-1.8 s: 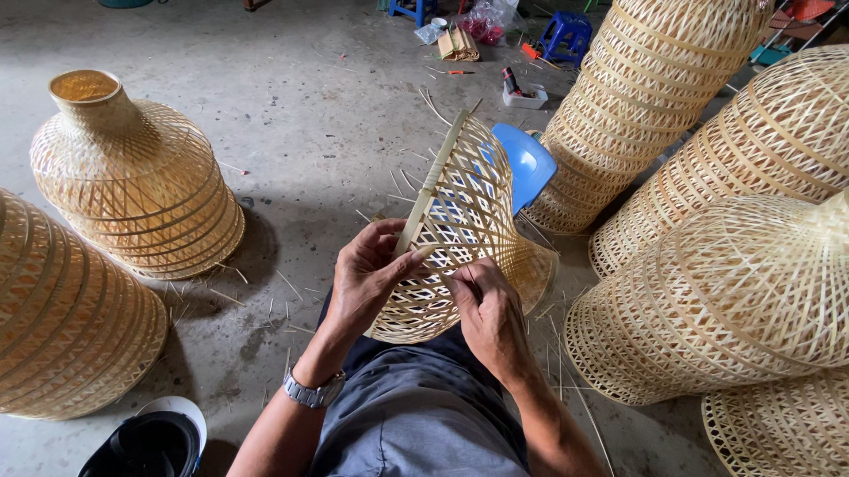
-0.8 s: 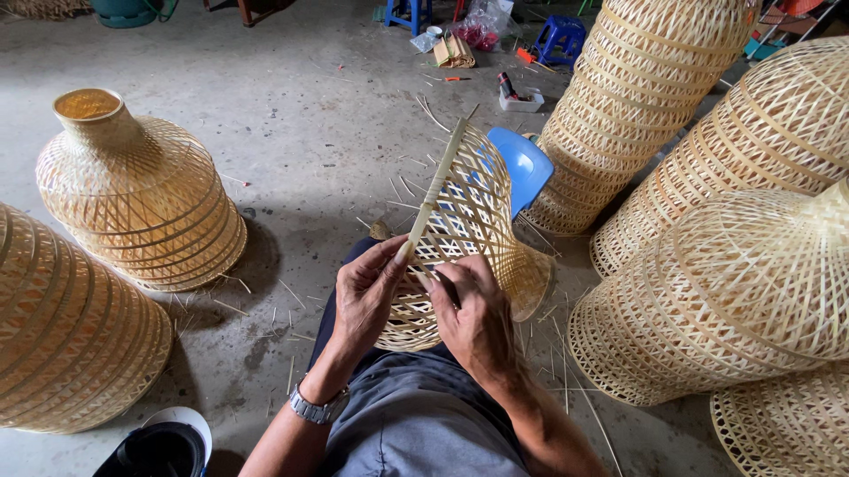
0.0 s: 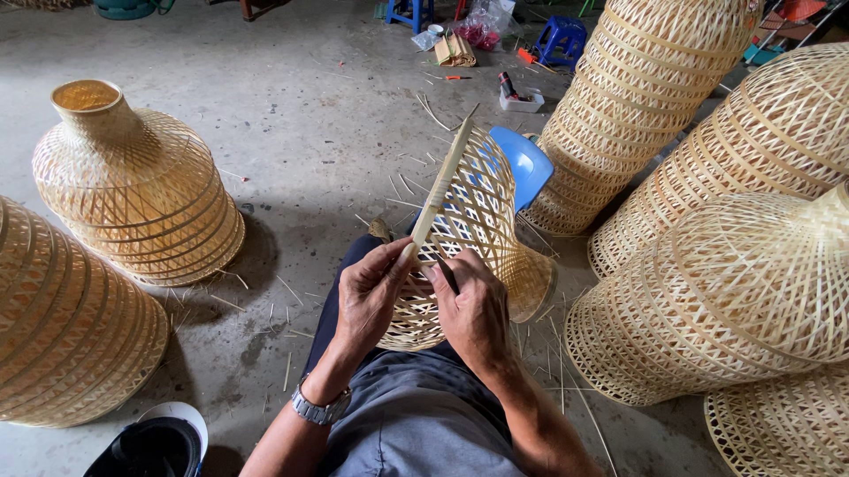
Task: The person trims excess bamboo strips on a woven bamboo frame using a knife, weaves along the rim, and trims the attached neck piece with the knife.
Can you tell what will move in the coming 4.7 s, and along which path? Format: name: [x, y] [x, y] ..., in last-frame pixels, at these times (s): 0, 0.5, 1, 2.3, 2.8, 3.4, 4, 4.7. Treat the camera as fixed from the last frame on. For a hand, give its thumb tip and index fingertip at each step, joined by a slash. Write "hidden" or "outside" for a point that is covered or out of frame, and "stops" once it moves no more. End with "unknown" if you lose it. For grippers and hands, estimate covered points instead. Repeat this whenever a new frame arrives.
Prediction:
unfinished woven bamboo lampshade: [464, 241] [466, 241] [465, 240] [463, 234] [461, 247] [462, 248] [452, 252] [445, 236]
knife with wooden handle: [447, 276] [444, 274] [448, 272] [437, 259] [424, 230] [413, 231] [455, 203] [430, 294]
left hand: [408, 258]/[416, 243] [408, 259]/[416, 243] [409, 257]/[419, 243] [408, 251]/[419, 235] [400, 246]/[416, 235] [416, 259]/[415, 236] [397, 237]/[413, 230] [380, 218]/[397, 223]
right hand: [430, 270]/[440, 276] [429, 268]/[440, 268] [431, 267]/[441, 274] [417, 263]/[423, 253] [408, 249]/[413, 234] [403, 247]/[406, 237] [428, 208]/[431, 205] [405, 292]/[400, 271]

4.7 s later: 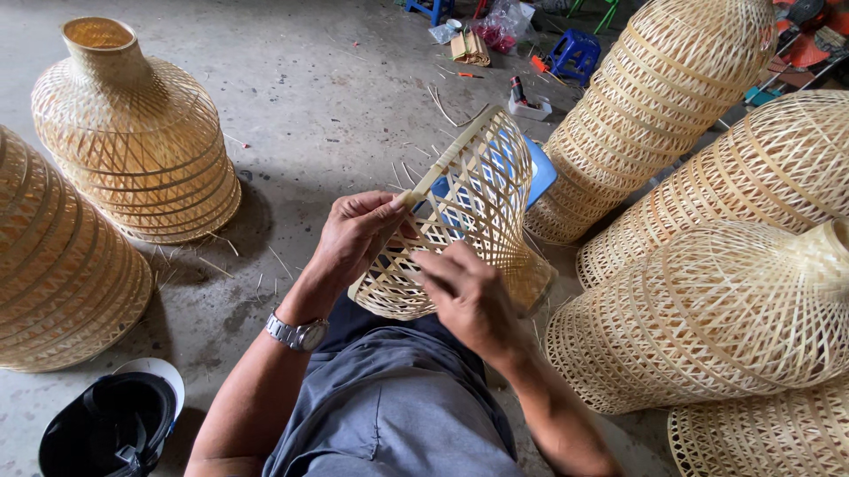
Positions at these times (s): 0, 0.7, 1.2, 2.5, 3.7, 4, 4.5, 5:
unfinished woven bamboo lampshade: [460, 225] [458, 233] [468, 253] [470, 270] [475, 278] [472, 280] [466, 277] [465, 273]
knife with wooden handle: [442, 281] [484, 242] [467, 199] [591, 278] [579, 240] [588, 240] [577, 253] [530, 206]
left hand: [399, 200]/[414, 207] [407, 211]/[416, 216] [418, 224]/[425, 225] [445, 239]/[437, 234] [464, 255]/[456, 242] [461, 257]/[455, 240] [452, 253]/[443, 244] [447, 242]/[442, 240]
right hand: [416, 276]/[414, 254] [458, 239]/[471, 206] [452, 230]/[446, 189] [633, 222]/[565, 200] [493, 256]/[455, 209] [484, 256]/[447, 224] [472, 259]/[447, 241] [486, 195]/[485, 153]

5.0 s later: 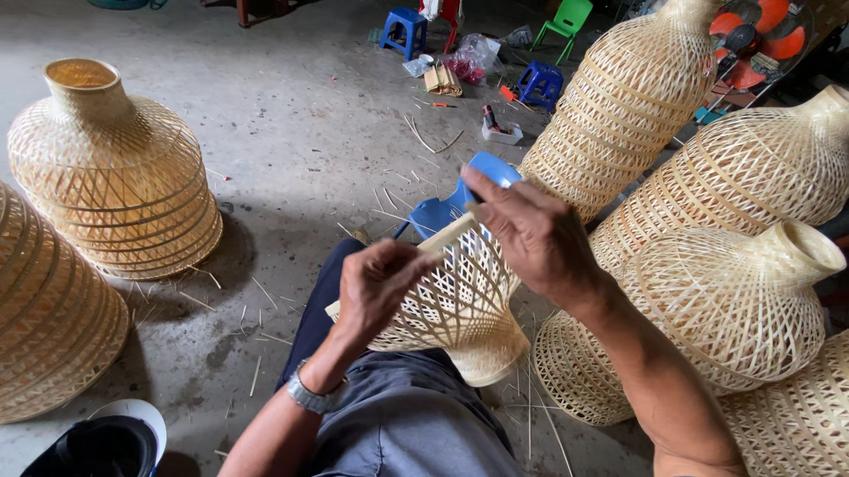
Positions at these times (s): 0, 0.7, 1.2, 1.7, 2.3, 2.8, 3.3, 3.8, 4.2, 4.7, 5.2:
unfinished woven bamboo lampshade: [451, 291] [448, 277] stops
knife with wooden handle: [511, 225] [455, 277] [433, 273] [449, 275] [470, 261] [455, 273] [449, 275] [445, 278] [458, 276] [462, 265] [448, 271]
left hand: [432, 262]/[427, 260] [406, 237]/[420, 248] [412, 243]/[423, 251] [416, 245]/[427, 252] [414, 241]/[425, 251] [416, 243]/[427, 255] [418, 246]/[430, 252] [418, 248]/[431, 241] stops
right hand: [469, 217]/[467, 178] [440, 278]/[444, 271] [427, 268]/[434, 256] [438, 269]/[437, 257] [441, 261]/[440, 243] [436, 266]/[439, 265] [438, 273]/[442, 273] [439, 281]/[433, 262] [438, 273]/[441, 271] [443, 267]/[450, 273] [437, 271]/[440, 273]

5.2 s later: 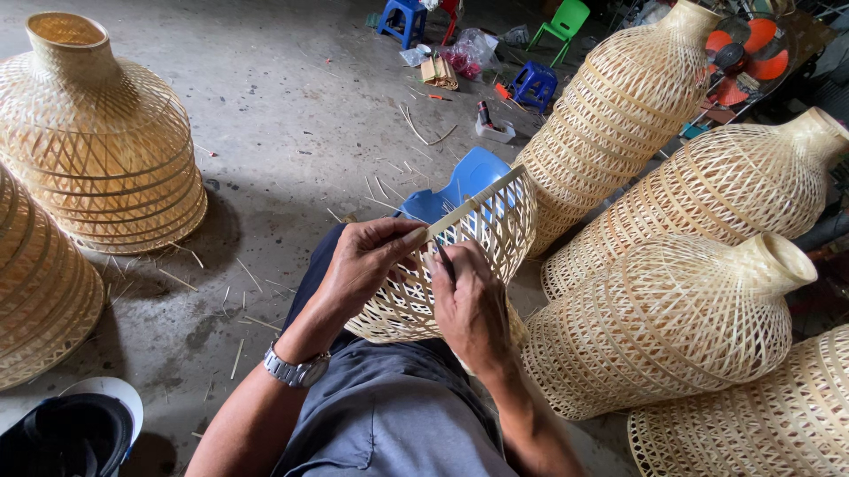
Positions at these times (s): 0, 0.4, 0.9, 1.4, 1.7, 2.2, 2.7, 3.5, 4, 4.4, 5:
knife with wooden handle: [446, 262] [457, 267] [444, 266] [443, 265] [445, 263] [453, 263] [455, 260] [460, 259] [459, 259] [462, 259] [466, 260]
right hand: [435, 262]/[437, 264] [436, 254]/[443, 248] [439, 262]/[437, 247] [435, 260]/[433, 249] [434, 259]/[434, 247] [437, 258]/[442, 262] [435, 259]/[442, 264] [442, 255]/[445, 254] [442, 256]/[444, 257] [440, 257]/[445, 260] [442, 260]/[450, 260]

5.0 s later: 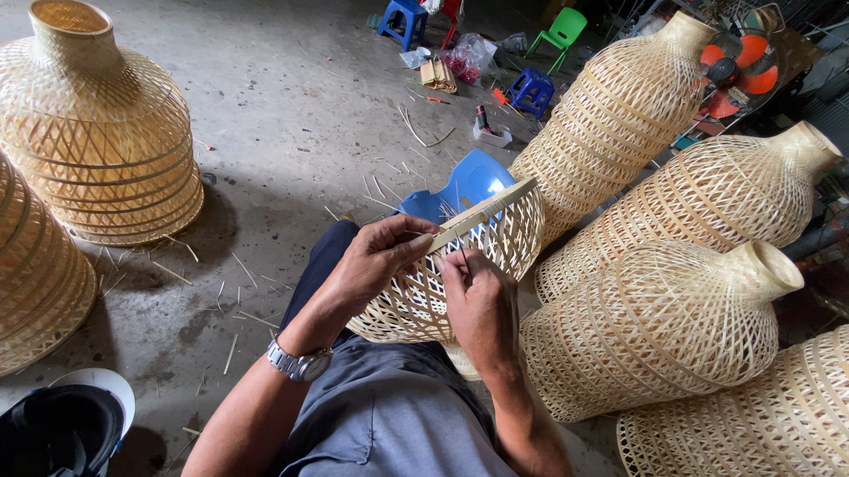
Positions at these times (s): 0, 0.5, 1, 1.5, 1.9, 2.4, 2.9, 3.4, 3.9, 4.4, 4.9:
knife with wooden handle: [466, 264] [461, 263] [461, 261] [463, 257] [467, 259] [445, 269] [446, 278] [446, 295] [517, 307] [450, 315] [447, 306]
left hand: [426, 240]/[436, 233] [427, 240]/[436, 235] [428, 241]/[436, 233] [430, 241]/[437, 233] [430, 242]/[436, 235] [427, 239]/[432, 236] [425, 241]/[431, 238] [422, 240]/[427, 237] [412, 235]/[421, 228] [416, 248]/[421, 230] [412, 250]/[417, 235]
right hand: [442, 262]/[450, 263] [441, 260]/[445, 266] [446, 260]/[449, 266] [447, 259]/[449, 269] [452, 258]/[452, 262] [436, 267]/[441, 266] [438, 272]/[442, 258] [428, 279]/[433, 253] [490, 287]/[497, 285] [429, 311]/[439, 305] [426, 290]/[430, 304]

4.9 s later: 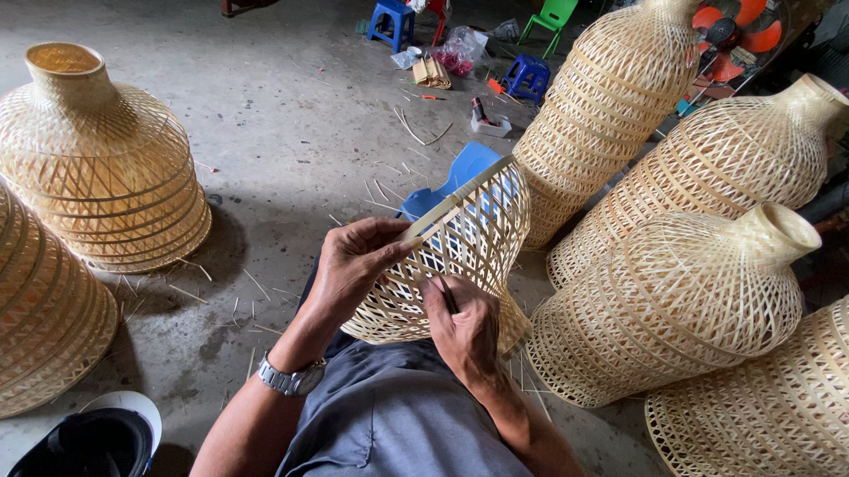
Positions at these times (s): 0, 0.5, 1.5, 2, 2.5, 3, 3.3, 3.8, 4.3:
left hand: [407, 245]/[412, 229] [400, 255]/[409, 232] [392, 247]/[399, 242] [387, 249]/[398, 234] [387, 250]/[400, 239] [387, 252]/[399, 239] [387, 253]/[399, 240] [393, 264]/[400, 239] [389, 261]/[398, 237]
right hand: [425, 283]/[431, 296] [418, 285]/[424, 300] [415, 287]/[423, 297] [413, 287]/[419, 304] [414, 290]/[421, 309] [418, 288]/[429, 318] [419, 286]/[423, 313] [419, 285]/[423, 299] [420, 290]/[425, 316]

